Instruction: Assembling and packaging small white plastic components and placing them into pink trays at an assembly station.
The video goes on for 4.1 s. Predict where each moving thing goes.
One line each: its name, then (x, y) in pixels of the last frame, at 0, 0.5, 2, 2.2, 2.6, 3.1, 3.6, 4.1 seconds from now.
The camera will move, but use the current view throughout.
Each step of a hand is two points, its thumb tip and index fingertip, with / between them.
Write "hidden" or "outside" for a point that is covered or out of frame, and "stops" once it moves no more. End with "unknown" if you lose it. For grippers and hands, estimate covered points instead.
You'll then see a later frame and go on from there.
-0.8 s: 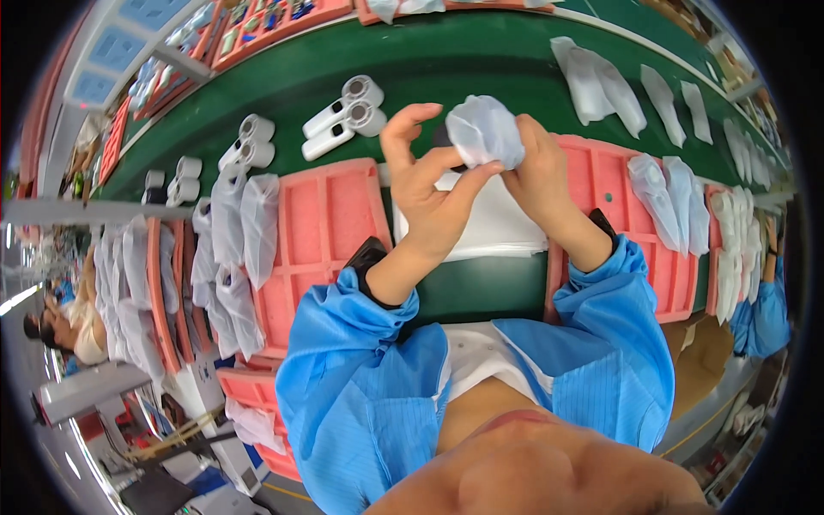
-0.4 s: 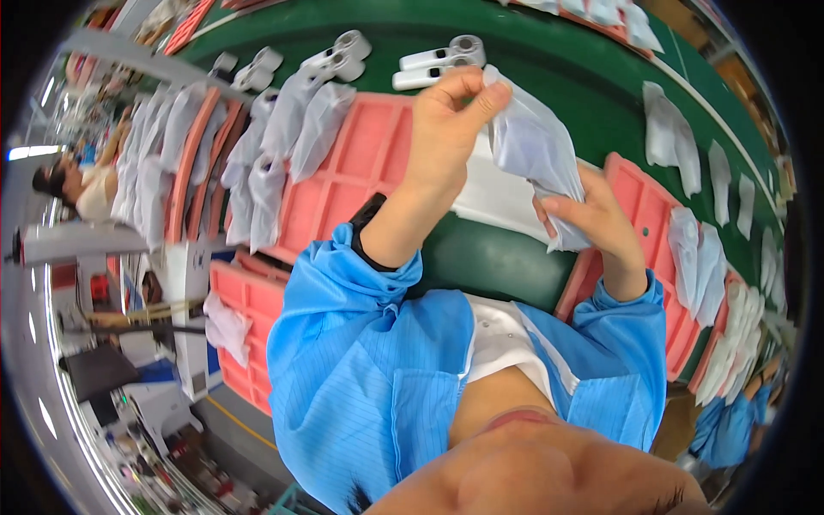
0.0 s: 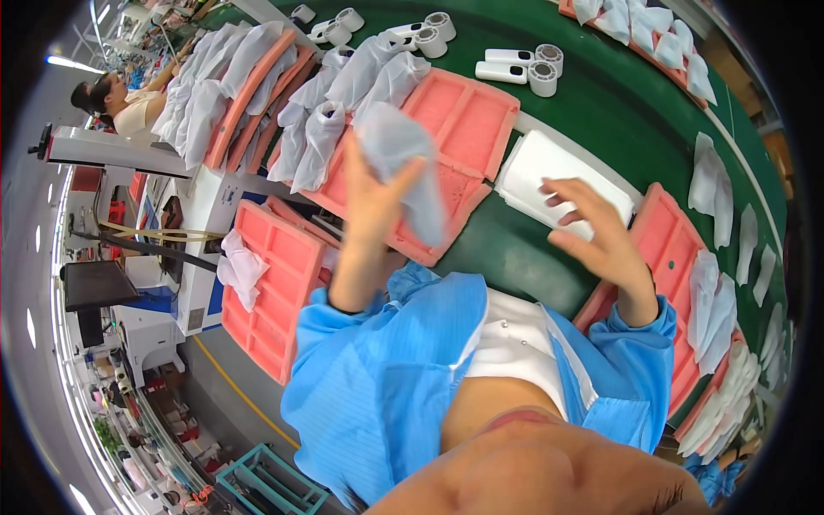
white handheld fan in a translucent sleeve: (403, 167) (331, 170) (364, 153) stops
white handheld fan: (518, 75) (518, 75) (642, 163) (615, 151) (639, 141) (625, 135) (619, 132) (629, 128)
translucent white sleeve: hidden hidden (611, 130) (612, 112) (635, 132) (622, 132) (615, 128) (627, 123)
left hand: (427, 165)/(388, 125) (386, 132)/(365, 106) (605, 129)/(606, 131) (607, 126)/(607, 121) (622, 169)/(637, 141) (615, 140)/(602, 94) (624, 154)/(615, 138) (597, 122)/(590, 109)
right hand: (556, 237)/(543, 191) (591, 157)/(589, 117) (632, 183)/(658, 138) (605, 161)/(628, 118) (619, 152)/(658, 121) (612, 164)/(633, 137) (616, 158)/(637, 141) (634, 156)/(639, 144)

